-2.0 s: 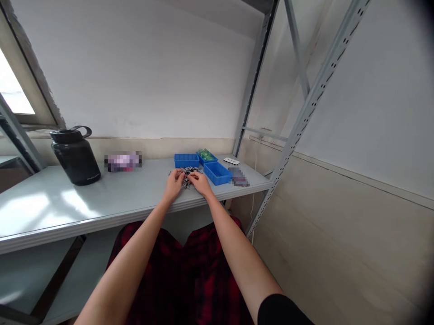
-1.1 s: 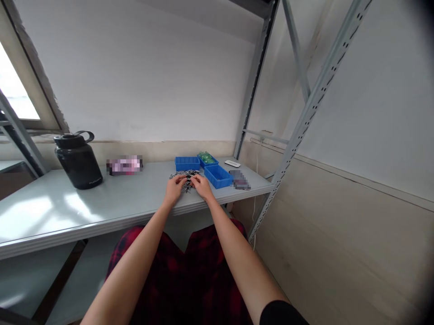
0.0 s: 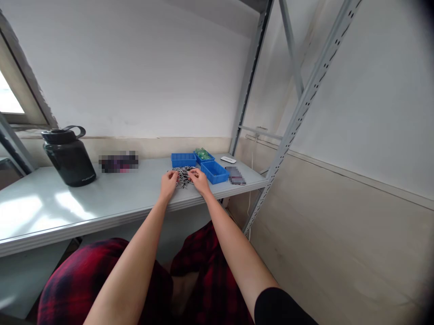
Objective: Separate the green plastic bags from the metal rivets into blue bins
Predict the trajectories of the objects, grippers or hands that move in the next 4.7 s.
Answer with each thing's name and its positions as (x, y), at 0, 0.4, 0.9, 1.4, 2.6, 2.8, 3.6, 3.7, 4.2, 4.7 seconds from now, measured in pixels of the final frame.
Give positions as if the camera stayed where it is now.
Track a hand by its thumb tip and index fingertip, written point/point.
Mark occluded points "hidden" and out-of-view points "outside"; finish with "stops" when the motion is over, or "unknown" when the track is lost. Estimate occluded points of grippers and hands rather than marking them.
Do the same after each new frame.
right hand: (189, 172)/(189, 173) (188, 173)/(187, 175) (186, 175)/(184, 174) (189, 172)/(187, 173) (189, 173)/(188, 174) (189, 174)/(188, 174) (216, 160)/(214, 161) (217, 161)/(215, 163) (196, 181)/(197, 180) (201, 176)/(198, 172)

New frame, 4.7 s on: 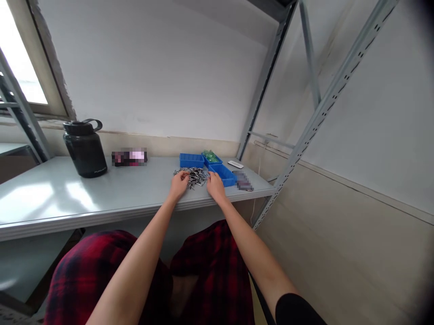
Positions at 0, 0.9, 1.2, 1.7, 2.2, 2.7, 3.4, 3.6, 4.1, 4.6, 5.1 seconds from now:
right hand: (208, 178)/(205, 173) (194, 174)/(194, 174) (194, 175)/(195, 175) (197, 172)/(195, 175) (194, 174)/(192, 176) (192, 174)/(190, 176) (195, 173)/(194, 179) (197, 171)/(196, 177) stops

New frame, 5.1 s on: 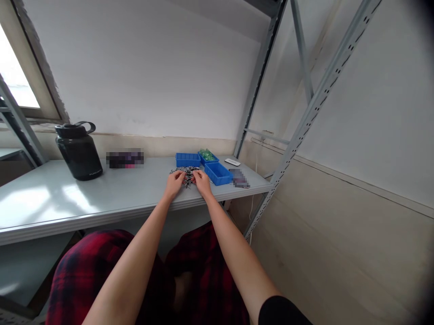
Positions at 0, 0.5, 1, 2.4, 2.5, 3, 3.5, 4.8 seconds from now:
right hand: (194, 171)/(193, 176) (188, 174)/(187, 176) (190, 173)/(190, 174) (192, 173)/(193, 170) (191, 173)/(192, 170) (191, 174)/(191, 175) (194, 172)/(191, 173) (187, 180)/(184, 176)

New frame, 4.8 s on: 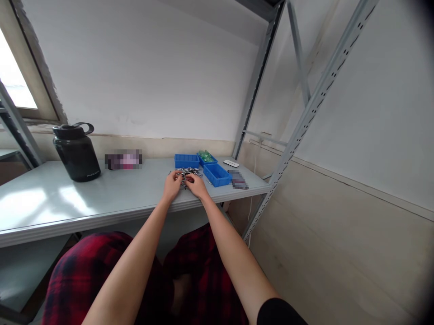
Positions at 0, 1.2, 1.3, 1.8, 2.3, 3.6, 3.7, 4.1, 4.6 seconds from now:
left hand: (181, 176)/(183, 173) (186, 178)/(188, 176) stops
right hand: (185, 181)/(183, 178) (190, 178)/(186, 174) (188, 179)/(186, 174) (190, 179)/(188, 172) (190, 175)/(190, 174) (190, 175)/(188, 175) (190, 175)/(188, 176) (190, 175)/(189, 177) (195, 172)/(195, 174)

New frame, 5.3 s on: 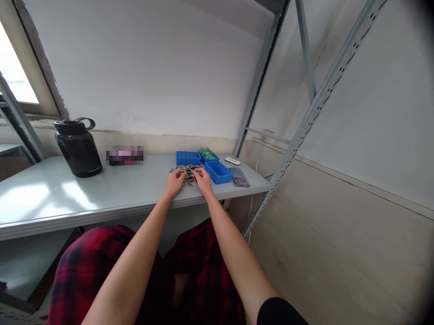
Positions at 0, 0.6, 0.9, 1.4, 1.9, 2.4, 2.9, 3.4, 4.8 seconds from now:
right hand: (193, 172)/(194, 172) (186, 175)/(185, 178) (190, 172)/(190, 173) (192, 172)/(190, 173) (195, 172)/(193, 172) (195, 173)/(192, 174) (206, 160)/(213, 153) (193, 175)/(192, 174) (194, 173)/(193, 175)

